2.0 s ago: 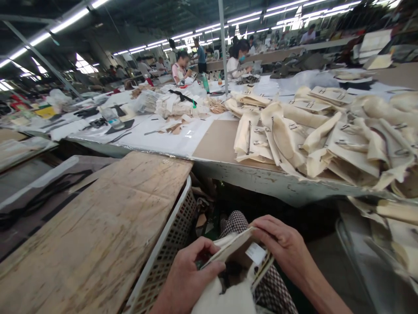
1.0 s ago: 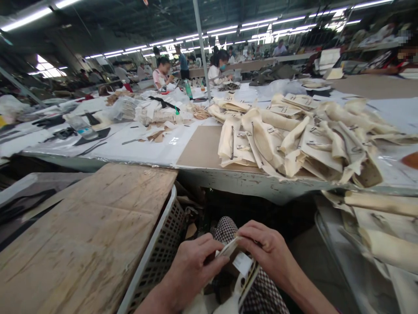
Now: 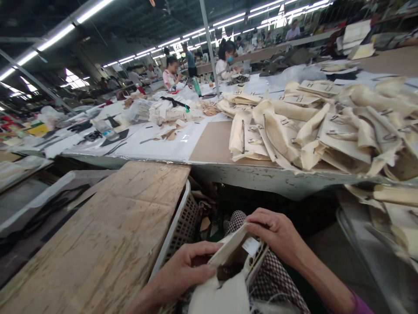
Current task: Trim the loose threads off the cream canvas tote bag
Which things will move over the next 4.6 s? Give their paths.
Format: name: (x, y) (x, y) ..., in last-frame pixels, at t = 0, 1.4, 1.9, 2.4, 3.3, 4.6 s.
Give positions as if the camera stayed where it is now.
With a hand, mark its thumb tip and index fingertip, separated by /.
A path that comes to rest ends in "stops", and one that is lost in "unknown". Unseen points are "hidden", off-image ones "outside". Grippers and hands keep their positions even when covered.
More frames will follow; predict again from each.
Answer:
cream canvas tote bag: (230, 275) hidden hidden (251, 282) (235, 265) (246, 269)

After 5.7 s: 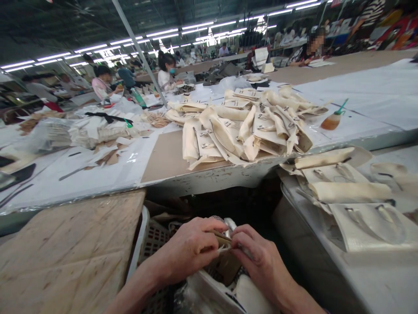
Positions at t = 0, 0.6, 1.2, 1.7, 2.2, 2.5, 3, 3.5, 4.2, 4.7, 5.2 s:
cream canvas tote bag: (225, 279) (219, 272) (224, 273) (224, 275) (212, 269) (213, 267) (214, 268) (213, 269) (209, 271) (205, 266) (206, 267)
left hand: (217, 252)/(216, 260) (212, 241)/(211, 249) (213, 241)/(210, 247) (214, 241)/(210, 247) (200, 238)/(202, 239) (203, 232)/(200, 238) (204, 234)/(202, 238) (205, 232)/(204, 239) (204, 237)/(203, 234) (202, 237)/(205, 236) (197, 251)/(200, 234)
right hand: (238, 249)/(233, 253) (234, 244)/(234, 251) (234, 246)/(235, 233) (221, 244)/(220, 247) (221, 244)/(215, 246) (223, 244)/(213, 241) (223, 247)/(215, 245) (223, 243)/(217, 247) (213, 251)/(213, 249) (213, 238)/(210, 245) (211, 240)/(206, 249)

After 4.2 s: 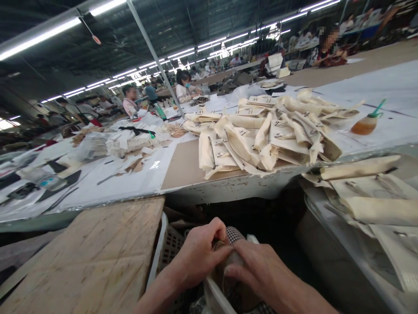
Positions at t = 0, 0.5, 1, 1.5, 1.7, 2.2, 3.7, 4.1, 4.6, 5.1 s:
cream canvas tote bag: (229, 288) (225, 282) (226, 283) (225, 290) (234, 286) (226, 293) (226, 289) (231, 282) (237, 281) (241, 277)
left hand: (223, 250)/(221, 246) (220, 249)/(223, 249) (216, 265)/(219, 246) (226, 261)/(224, 260) (230, 254)/(225, 259) (226, 261)/(228, 260) (225, 253)/(234, 256) (225, 253)/(233, 260) (230, 255)/(232, 255) (233, 251)/(237, 253)
right hand: (232, 266)/(232, 264) (232, 252)/(228, 259) (230, 253)/(224, 262) (238, 261)/(236, 271) (241, 261)/(238, 258) (232, 256)/(223, 255) (235, 250)/(230, 257) (241, 252)/(239, 259) (251, 274)/(240, 243) (256, 267)/(235, 244)

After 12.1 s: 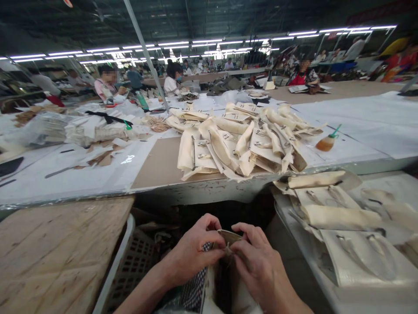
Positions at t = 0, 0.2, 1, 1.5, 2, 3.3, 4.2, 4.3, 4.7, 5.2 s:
cream canvas tote bag: (227, 279) (229, 281) (230, 282) (237, 275) (240, 275) (250, 294) (251, 290) (251, 289) (247, 282) (244, 277)
left hand: (222, 254)/(225, 260) (226, 254)/(229, 262) (228, 249)/(235, 256) (226, 238)/(230, 246) (232, 239)/(236, 247) (220, 258)/(224, 265) (222, 253)/(222, 264) (222, 250)/(223, 260) (220, 240)/(222, 248) (220, 234)/(224, 241)
right hand: (244, 253)/(233, 255) (239, 257)/(230, 251) (242, 250)/(231, 257) (243, 264)/(244, 231) (248, 258)/(241, 236) (269, 274)/(257, 256) (264, 271)/(249, 264) (258, 271)/(250, 268) (252, 258)/(252, 265) (253, 255)/(253, 261)

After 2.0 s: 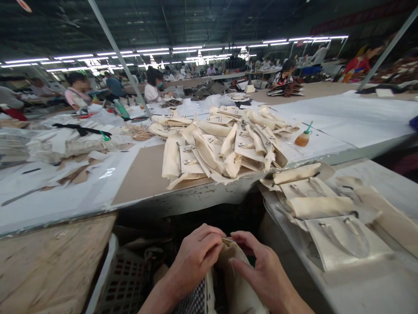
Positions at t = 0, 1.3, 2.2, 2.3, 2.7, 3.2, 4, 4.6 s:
cream canvas tote bag: (230, 281) (239, 300) (240, 295) (241, 294) (238, 288) (233, 282) (231, 280) (233, 279)
left hand: (220, 244)/(224, 253) (208, 267)/(212, 274) (211, 262)/(212, 273) (211, 258)/(212, 268) (208, 248)/(211, 256) (207, 241)/(212, 248) (208, 238)/(208, 248) (209, 238)/(212, 248)
right hand: (237, 262)/(230, 240) (255, 275)/(245, 258) (252, 273)/(237, 268) (247, 273)/(239, 272) (241, 261)/(242, 268) (242, 258)/(242, 265) stops

